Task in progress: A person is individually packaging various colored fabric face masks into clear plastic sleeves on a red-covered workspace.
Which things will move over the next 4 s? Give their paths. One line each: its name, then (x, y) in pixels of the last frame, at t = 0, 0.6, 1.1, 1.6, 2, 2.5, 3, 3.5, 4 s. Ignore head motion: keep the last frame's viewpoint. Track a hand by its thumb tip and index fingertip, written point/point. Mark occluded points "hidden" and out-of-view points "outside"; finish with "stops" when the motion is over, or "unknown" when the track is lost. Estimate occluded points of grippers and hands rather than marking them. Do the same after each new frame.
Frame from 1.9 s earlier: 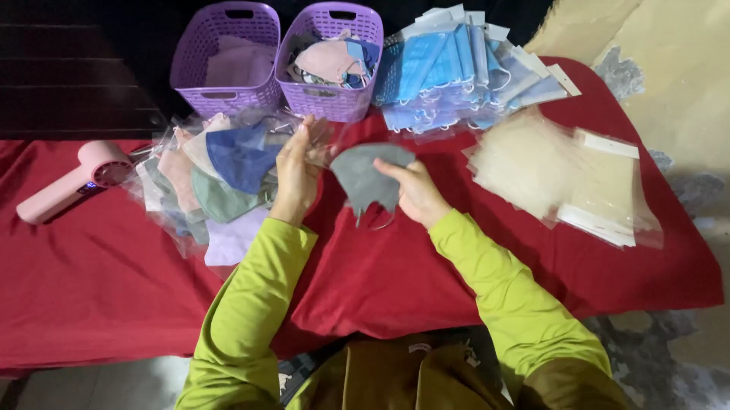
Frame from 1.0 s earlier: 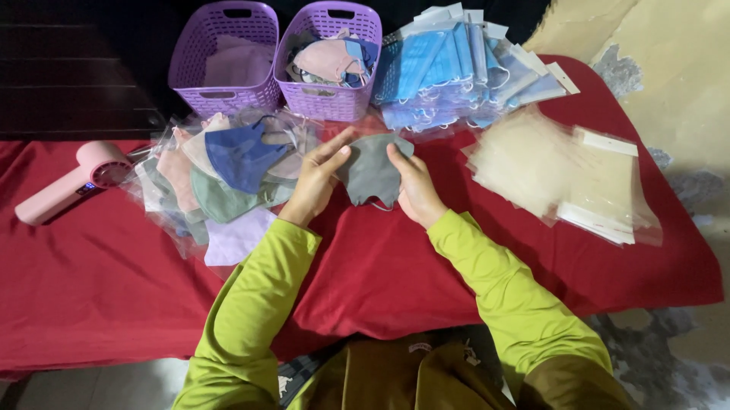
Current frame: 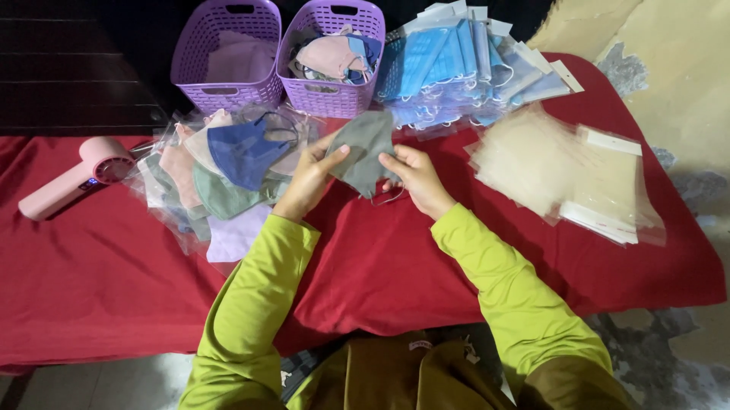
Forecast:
gray fabric face mask: (363, 151) (358, 140) (370, 141) (368, 140) (369, 139) (368, 137) (362, 131) (364, 129) (370, 123)
clear plastic sleeve: (356, 148) (355, 141) (367, 143) (368, 142) (369, 142) (369, 142) (365, 137) (366, 137) (371, 131)
left hand: (354, 145)/(356, 125) (345, 138)/(340, 113) (359, 148)/(355, 113) (364, 159)/(342, 105) (359, 150)/(322, 96) (361, 152)/(326, 98) (358, 150)/(317, 98) (358, 147)/(320, 97) (364, 151)/(335, 104)
right hand: (379, 155)/(375, 157) (377, 150)/(377, 143) (383, 149)/(386, 144) (386, 147)/(389, 135) (387, 147)/(390, 132) (389, 144)/(392, 130) (395, 144)/(396, 129) (396, 144)/(398, 132) (401, 139)/(402, 129)

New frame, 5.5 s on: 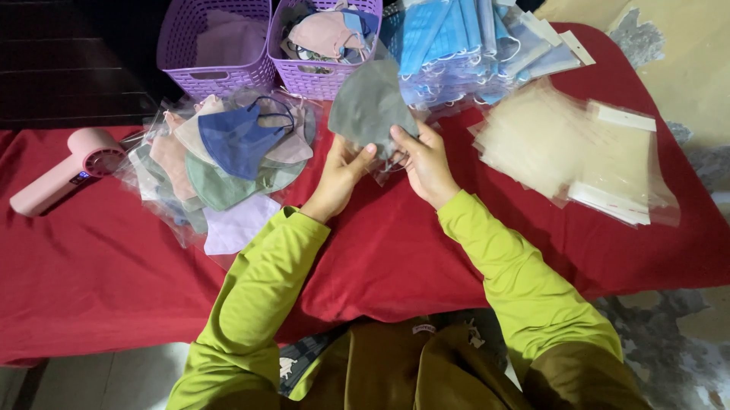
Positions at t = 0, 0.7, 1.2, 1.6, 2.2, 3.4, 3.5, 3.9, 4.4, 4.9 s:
gray fabric face mask: (371, 107) (368, 107) (369, 111) (281, 91) (206, 225) stops
clear plastic sleeve: (372, 114) (370, 116) (372, 119) (287, 96) (194, 226) stops
pink fabric face mask: (322, 33) (322, 33) (322, 33) (322, 33) (322, 33) (346, 46) (348, 51) (331, 28) outside (312, 110)
left hand: (373, 142)/(365, 123) (383, 152)/(375, 126) (391, 158)/(386, 136) (327, 122)/(322, 112) (374, 168)/(361, 145) (408, 187)/(409, 154) (411, 181)/(411, 148) (401, 157)/(400, 128) (399, 148)/(394, 122) (353, 145)/(348, 122)
right hand: (390, 126)/(392, 124) (391, 129)/(395, 129) (395, 129)/(396, 126) (409, 116)/(414, 96) (363, 42)/(355, 39) (350, 22)/(331, 28) (332, 45)/(336, 27) (338, 1)/(339, 4) outside (417, 90)/(422, 81)

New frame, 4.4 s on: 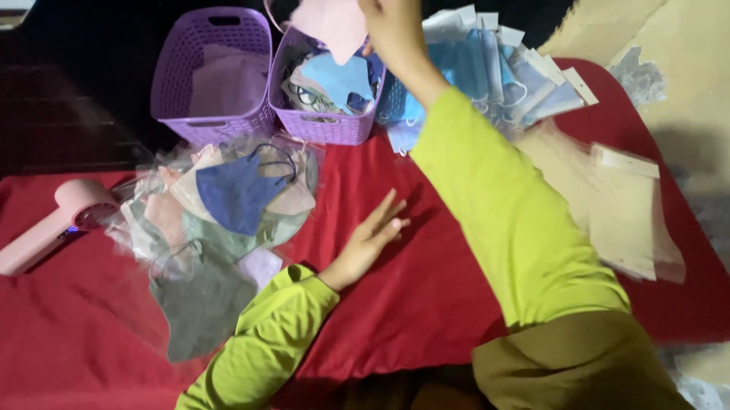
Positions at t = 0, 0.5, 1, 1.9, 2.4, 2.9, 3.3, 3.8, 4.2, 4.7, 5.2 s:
pink fabric face mask: (332, 23) (305, 175) (333, 182) (391, 215) (387, 218) (387, 218) (387, 218) (387, 218) (387, 218) (386, 208) (376, 236)
clear plastic sleeve: hidden hidden (531, 180) (432, 194) (369, 202) (384, 263) (384, 214) (386, 190) (380, 183) (335, 186) (337, 188)
left hand: (396, 222)/(391, 189) (348, 210)/(342, 184) (372, 223)/(366, 198) (394, 243)/(394, 202) (361, 205)/(361, 185) (380, 231)/(392, 214) (311, 197)/(349, 164) (334, 193)/(340, 164) (358, 207)/(364, 177) (342, 195)/(333, 169) (331, 187)/(316, 165)
right hand: outside/(360, 6) (414, 160)/(420, 147) (543, 177)/(560, 171) (418, 198)/(410, 172) (417, 197)/(417, 165) (401, 220)/(399, 184) (411, 200)/(423, 171) (434, 185)/(433, 177) (424, 195)/(403, 185) (400, 207)/(397, 182) (392, 221)/(383, 197)

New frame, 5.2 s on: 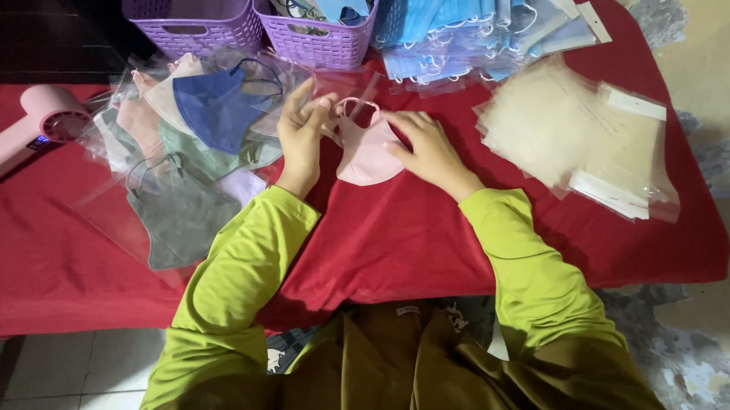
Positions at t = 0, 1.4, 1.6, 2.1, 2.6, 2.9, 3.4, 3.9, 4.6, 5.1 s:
pink fabric face mask: (370, 153) (377, 160) (376, 161) (416, 110) (404, 112) (400, 115) (390, 118) (372, 129) (374, 117) (379, 117)
clear plastic sleeve: (331, 105) (328, 101) (327, 102) (322, 101) (331, 105) (338, 111) (346, 110) (356, 117) (363, 111) (371, 111)
left hand: (325, 102)/(309, 78) (329, 101)/(316, 81) (329, 102)/(316, 81) (328, 104)/(311, 79) (346, 116)/(329, 89) (347, 117)/(326, 88) (350, 116)/(329, 86) (351, 121)/(334, 80) (350, 117)/(328, 66) (363, 127)/(341, 73)
right hand: (388, 144)/(380, 117) (376, 153)/(377, 112) (385, 148)/(367, 123) (436, 106)/(439, 92) (420, 123)/(439, 101) (406, 127)/(436, 92) (397, 132)/(418, 96) (394, 134)/(401, 102) (392, 141)/(393, 131) (394, 141)/(396, 132)

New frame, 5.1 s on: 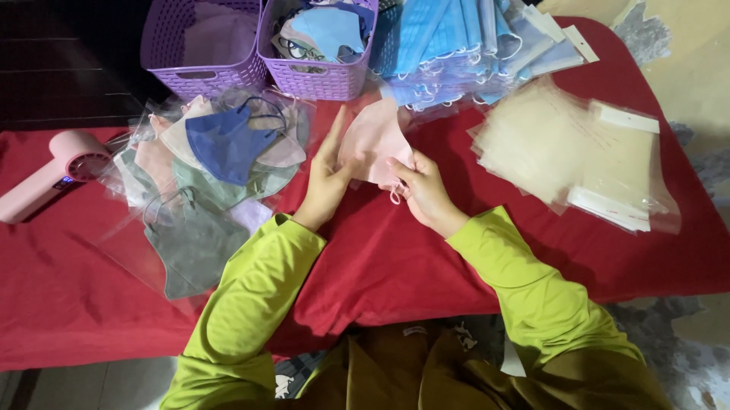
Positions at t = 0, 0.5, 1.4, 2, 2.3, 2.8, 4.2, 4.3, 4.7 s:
pink fabric face mask: (375, 143) (380, 133) (379, 137) (381, 136) (380, 135) (381, 134) (386, 132) (385, 133) (377, 136)
left hand: (360, 154)/(337, 106) (367, 152)/(358, 123) (376, 165)/(384, 170) (365, 149)/(386, 154) (373, 160)/(385, 169) (387, 165)/(384, 156) (401, 167)/(407, 161) (400, 169)/(410, 165) (400, 174)/(409, 168)
right hand: (392, 164)/(394, 155) (393, 154)/(395, 148) (389, 149)/(391, 148) (387, 159)/(391, 158) (390, 161)/(393, 159) (388, 158)/(394, 154) (389, 147)/(398, 140) (389, 148)/(398, 140) (384, 152)/(396, 146)

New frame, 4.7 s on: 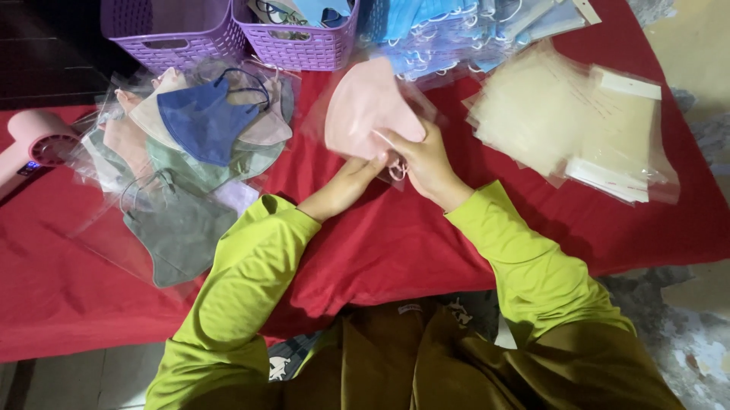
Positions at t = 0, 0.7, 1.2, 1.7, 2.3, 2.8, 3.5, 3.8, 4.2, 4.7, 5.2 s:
pink fabric face mask: (367, 109) (367, 113) (235, 117) stops
clear plastic sleeve: (371, 114) (365, 117) (237, 114) stops
light blue fabric face mask: (316, 8) (316, 8) (316, 8) (316, 8) outside outside outside outside outside (383, 145) (395, 135)
left hand: (393, 151)/(402, 144) (348, 122)/(346, 115) (320, 110)/(323, 105) (377, 115)/(382, 97) outside outside (313, 2)/outside outside outside (354, 127)/(378, 96) (404, 151)/(390, 120)
right hand: (376, 127)/(389, 120) (387, 125)/(393, 105) (396, 115)/(395, 97) (394, 123)/(392, 112) (398, 124)/(395, 118) (370, 144)/(367, 140) (377, 134)/(373, 131) (376, 134)/(372, 133) (378, 133)/(374, 130) (515, 72)/(504, 57) (548, 96)/(555, 89)

